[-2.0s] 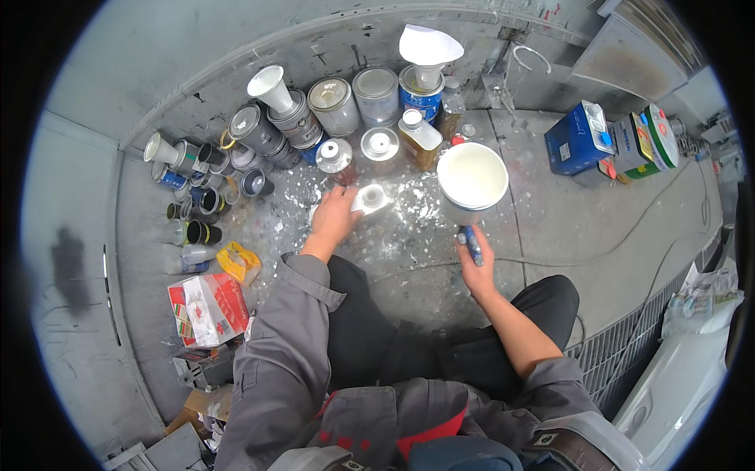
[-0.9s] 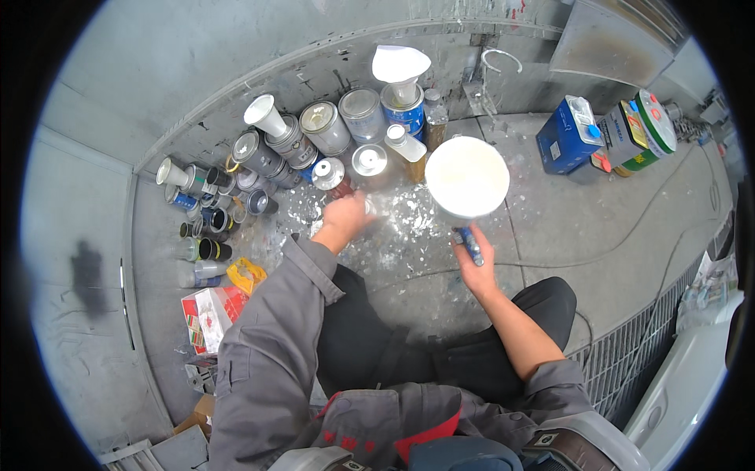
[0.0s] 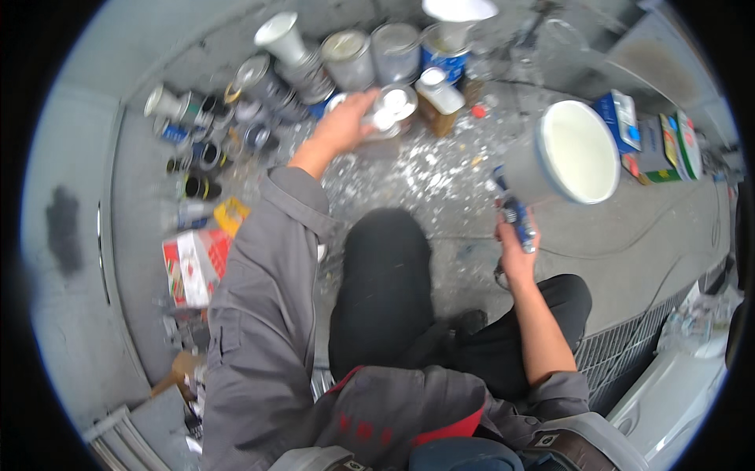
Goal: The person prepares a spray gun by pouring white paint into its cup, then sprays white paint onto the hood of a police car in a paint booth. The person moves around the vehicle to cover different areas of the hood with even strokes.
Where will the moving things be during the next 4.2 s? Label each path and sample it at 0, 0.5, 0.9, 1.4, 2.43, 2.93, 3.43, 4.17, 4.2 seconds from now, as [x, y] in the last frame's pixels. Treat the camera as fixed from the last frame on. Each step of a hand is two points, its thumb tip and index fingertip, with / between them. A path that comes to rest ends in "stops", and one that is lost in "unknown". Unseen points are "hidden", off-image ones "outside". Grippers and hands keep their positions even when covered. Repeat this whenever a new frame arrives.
blue spray gun with white cup: [531, 185] [507, 184] [501, 185] [455, 165] [474, 151] [467, 189] hidden hidden hidden
rectangular metal can with white top: [381, 124] [371, 148] stops
round spray cup lid: hidden hidden [310, 220] [458, 99] [538, 115] [692, 191] hidden hidden hidden
dark air hose: [584, 256] [584, 256] [584, 256] [584, 256] [584, 256] [584, 256] [546, 298] [575, 376] [567, 385]
left hand: [371, 125]/[378, 95] [332, 249]/[314, 221] [286, 212]/[310, 218] [469, 134]/[439, 64] [552, 143]/[556, 86] [672, 240]/[700, 116] outside/[647, 445] unknown
right hand: [500, 220]/[501, 204] [482, 221]/[482, 205] [479, 225]/[477, 209] [462, 209]/[468, 184] [478, 196]/[488, 170] [469, 239]/[488, 192] unknown

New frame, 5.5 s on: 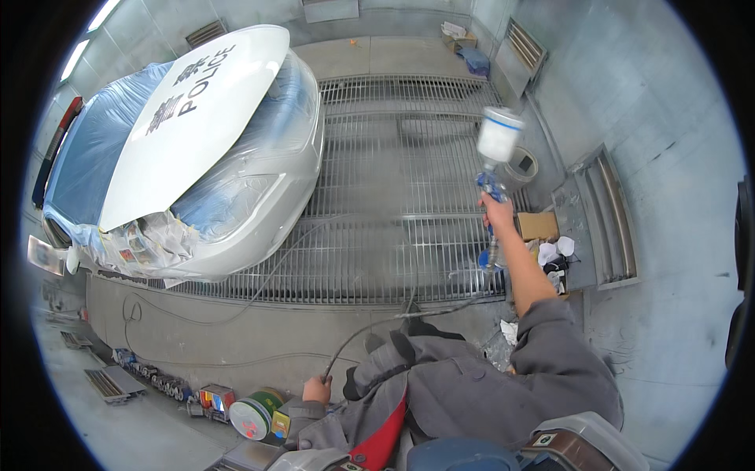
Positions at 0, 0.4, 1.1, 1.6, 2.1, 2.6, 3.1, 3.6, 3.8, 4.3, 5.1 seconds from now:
blue spray gun with white cup: [491, 168] [492, 157] [482, 154] [335, 192] [292, 284] [361, 346] [401, 349] [416, 408] [400, 413] [356, 347] [357, 355]
round spray cup lid: [504, 118] [516, 108] [502, 100] [307, 116] [212, 311] [338, 398] [376, 413] [324, 427] [312, 411] [255, 297] [311, 292]
white wiping rag: [510, 332] [510, 332] [510, 332] [510, 332] [510, 332] [510, 332] [518, 313] [451, 401] [336, 467] [306, 355] [283, 321]
dark air hose: [383, 321] [396, 320] [444, 303] [423, 270] [390, 206] [406, 232] [447, 240] [464, 334] [457, 352] [294, 412] [244, 354]
left hand: [331, 377]/[325, 382] [339, 367]/[332, 372] [348, 376]/[328, 363] [452, 363]/[446, 367] [554, 260]/[553, 260] [521, 296]/[521, 293] [535, 325]/[533, 326] [476, 440]/[467, 442] outside [337, 456]/[274, 440] [238, 419]/[247, 377]
right hand: [485, 194]/[484, 200] [488, 179]/[484, 180] [479, 183]/[477, 186] [354, 228]/[345, 221] [342, 281]/[337, 279] [378, 328]/[370, 324] [422, 331]/[404, 331] [448, 400]/[443, 402] [431, 409]/[430, 412] [392, 374]/[386, 377] [359, 390]/[352, 381]

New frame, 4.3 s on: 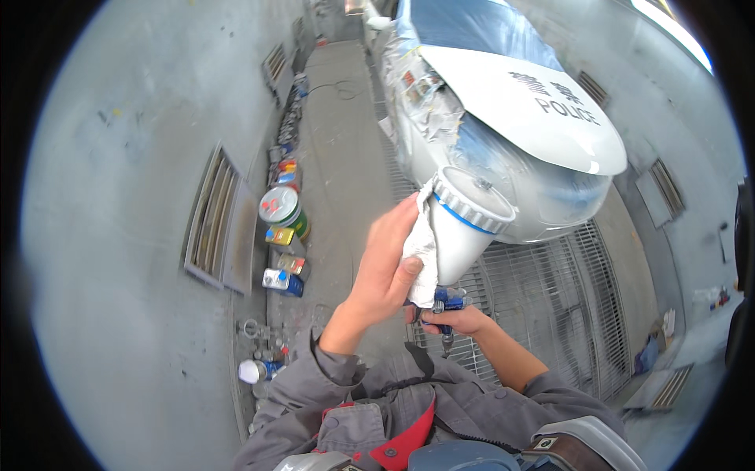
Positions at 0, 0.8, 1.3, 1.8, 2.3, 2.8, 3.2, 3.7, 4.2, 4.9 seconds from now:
blue spray gun with white cup: [444, 283] [430, 287] [459, 310] [437, 309] [470, 323] [469, 308] [489, 309] [480, 316] [503, 332] [554, 402]
round spray cup lid: [475, 197] [483, 241] [523, 269] [528, 276] [534, 265] [539, 280] [530, 277] [514, 281] [551, 313] [596, 392]
white wiping rag: [421, 245] [437, 213] [480, 232] [462, 248] [492, 267] [468, 262] [533, 265] [530, 272] [518, 257] [329, 302]
dark air hose: [336, 241] [370, 188] [372, 187] [373, 190] [389, 199] [400, 202] [398, 197] [404, 194] [409, 197] [451, 363]
left hand: [414, 253]/[414, 204] [415, 178]/[446, 189] [460, 212]/[486, 218] [493, 240]/[508, 250] [490, 265]/[506, 228] [517, 243]/[526, 260] [550, 256]/[553, 242] [526, 294]/[546, 270] [526, 219]/[536, 236] [340, 289]/[331, 288]
right hand: [422, 316]/[414, 313] [394, 292]/[399, 287] [413, 308]/[411, 308] [404, 329]/[398, 323] [434, 313]/[430, 319] [438, 326]/[438, 315] [467, 324]/[485, 318] [457, 332]/[474, 324] [481, 345]/[487, 343] [534, 405]/[527, 408]

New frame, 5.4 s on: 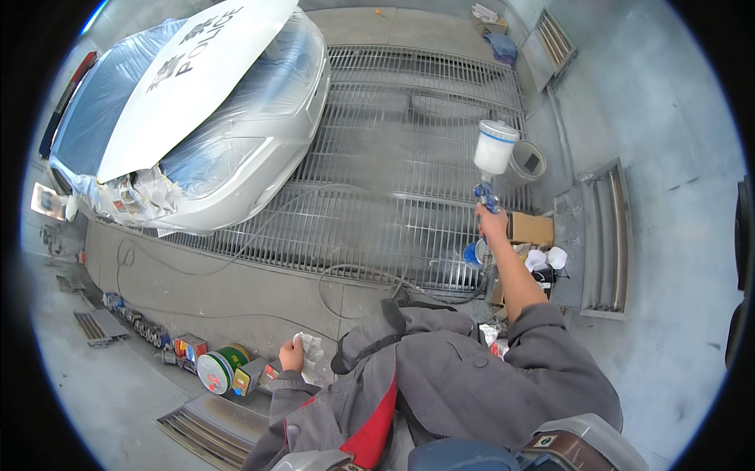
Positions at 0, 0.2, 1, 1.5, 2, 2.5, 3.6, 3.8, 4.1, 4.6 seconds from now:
blue spray gun with white cup: [487, 179] [486, 174] [504, 169] [500, 184] [498, 187] [499, 182] [509, 159] [515, 158] [510, 153] [495, 155]
round spray cup lid: [499, 131] [502, 127] [551, 124] [519, 138] [515, 142] [516, 139] [524, 117] [527, 116] [525, 112] [512, 104]
white wiping rag: [311, 354] [311, 356] [317, 350] [318, 353] [314, 364] [321, 368] [322, 376] [323, 382] [322, 388] [279, 394]
dark air hose: [401, 283] [403, 278] [444, 299] [416, 285] [417, 294] [418, 291] [408, 270] [363, 250] [343, 257] [322, 256]
left hand: [300, 339]/[298, 346] [299, 341]/[296, 348] [305, 336]/[302, 344] [308, 338]/[304, 344] [307, 349]/[303, 355] [312, 352]/[309, 357] [310, 362]/[308, 370] [309, 367]/[308, 375] [307, 378]/[307, 384] [267, 383]/[270, 389]
right hand: [479, 205]/[480, 212] [479, 204]/[477, 209] [496, 203]/[482, 198] [488, 203]/[489, 209] [486, 206]/[486, 212] [487, 203]/[488, 207] [496, 177]/[497, 186] [499, 173]/[500, 183] [495, 171]/[498, 177] [475, 175]/[477, 186]

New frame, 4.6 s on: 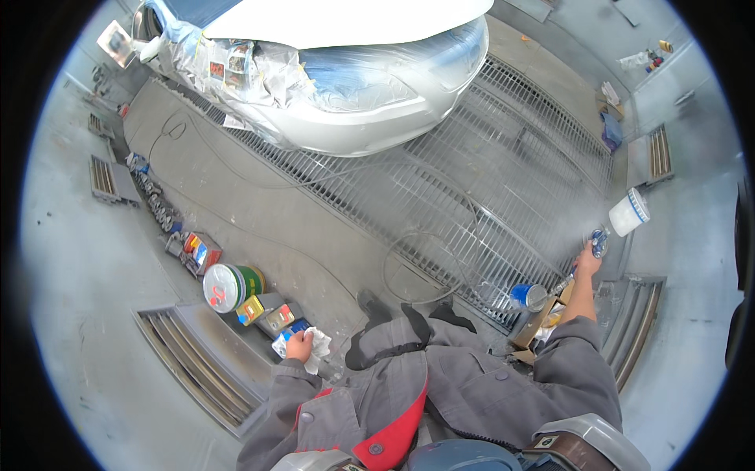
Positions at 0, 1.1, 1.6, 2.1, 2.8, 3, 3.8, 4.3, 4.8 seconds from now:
blue spray gun with white cup: [609, 232] [486, 142] [407, 99] [373, 67] outside outside outside stops
round spray cup lid: [638, 205] [519, 91] [437, 47] [410, 17] outside outside hidden hidden hidden
white wiping rag: [316, 349] [297, 202] [317, 105] [331, 86] [281, 94] hidden hidden hidden hidden
dark air hose: [425, 233] [370, 194] [372, 210] [314, 156] [273, 87] [334, 170] [344, 202] [346, 193] [341, 190]
left hand: [310, 332]/[307, 339] [306, 190]/[305, 194] [361, 111]/[365, 99] [346, 93]/[355, 86] [314, 97]/[325, 90] [315, 170]/[332, 167] [304, 202]/[311, 202] [306, 195]/[313, 195] [303, 193]/[308, 193]
right hand: [588, 238]/[585, 247] [463, 166]/[466, 176] [389, 139]/[395, 140] [350, 99]/[358, 96] [348, 17]/[352, 25] outside outside outside outside

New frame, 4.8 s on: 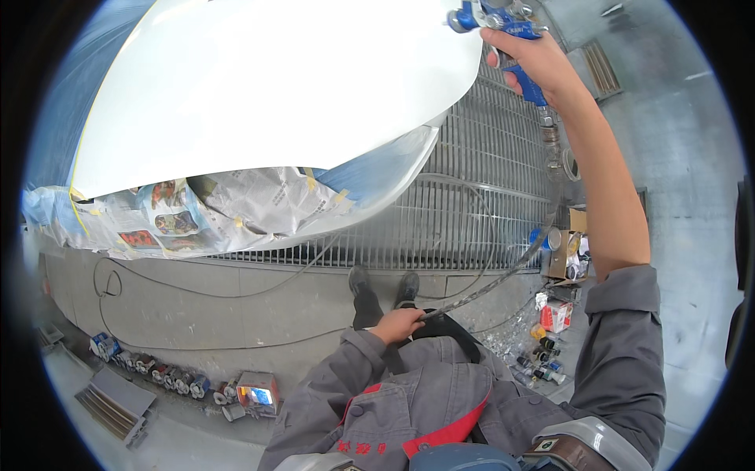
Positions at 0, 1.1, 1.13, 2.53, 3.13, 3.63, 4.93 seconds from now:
blue spray gun with white cup: [495, 20] [469, 73] [480, 71] [574, 116] [697, 136] [656, 13] outside
dark air hose: [462, 301] [454, 307] [454, 306] [428, 289] [555, 221] [573, 140] [544, 40]
left hand: [424, 325]/[422, 319] [400, 327]/[403, 321] [400, 325]/[402, 319] [379, 315]/[377, 311] [501, 239]/[496, 238] [534, 165]/[530, 163] [544, 87]/[539, 84]
right hand: [483, 31]/[485, 41] [467, 103]/[463, 109] [481, 101]/[478, 109] [556, 134]/[550, 139] [702, 135]/[694, 117] [658, 27]/[645, 13] outside

